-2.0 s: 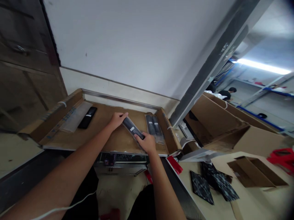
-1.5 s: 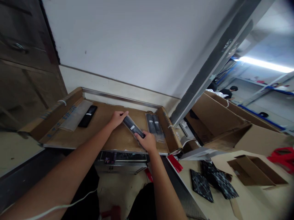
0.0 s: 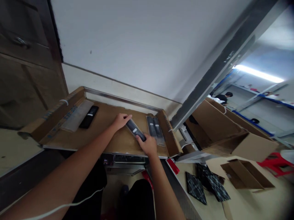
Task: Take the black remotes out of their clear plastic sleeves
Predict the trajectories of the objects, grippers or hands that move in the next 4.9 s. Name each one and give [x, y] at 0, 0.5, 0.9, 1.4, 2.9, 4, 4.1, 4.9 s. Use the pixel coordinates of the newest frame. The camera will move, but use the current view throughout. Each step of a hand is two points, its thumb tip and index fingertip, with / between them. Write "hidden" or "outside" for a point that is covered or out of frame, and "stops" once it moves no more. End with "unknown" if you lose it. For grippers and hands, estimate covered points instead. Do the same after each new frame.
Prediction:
black remote with white label: [136, 130] [136, 131] [137, 132] [136, 135] [141, 132] [149, 132] [149, 133] [152, 133]
clear plastic sleeve: [136, 130] [136, 131] [137, 132] [136, 135] [141, 133] [149, 132] [149, 132] [156, 130]
left hand: [132, 116]/[128, 121] [132, 116]/[128, 122] [133, 117]/[129, 123] [133, 121]/[130, 126] [137, 117]/[131, 125] [158, 118]/[149, 122] [157, 118]/[149, 122] [175, 118]/[165, 120]
right hand: [138, 136]/[142, 140] [138, 136]/[142, 140] [138, 137]/[142, 140] [137, 138]/[143, 144] [139, 139]/[142, 143] [145, 139]/[146, 139] stops

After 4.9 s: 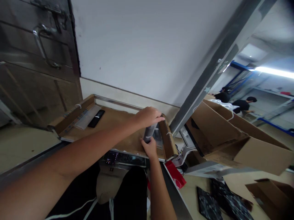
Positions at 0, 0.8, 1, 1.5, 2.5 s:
black remote with white label: [148, 134] [146, 135] [146, 135] [140, 134] [141, 134]
clear plastic sleeve: [150, 131] [145, 125] [145, 128] [107, 114] [95, 118]
left hand: [164, 119]/[156, 120] [158, 108]/[149, 111] [158, 112]/[148, 117] [123, 95]/[115, 92] [88, 127]/[90, 129]

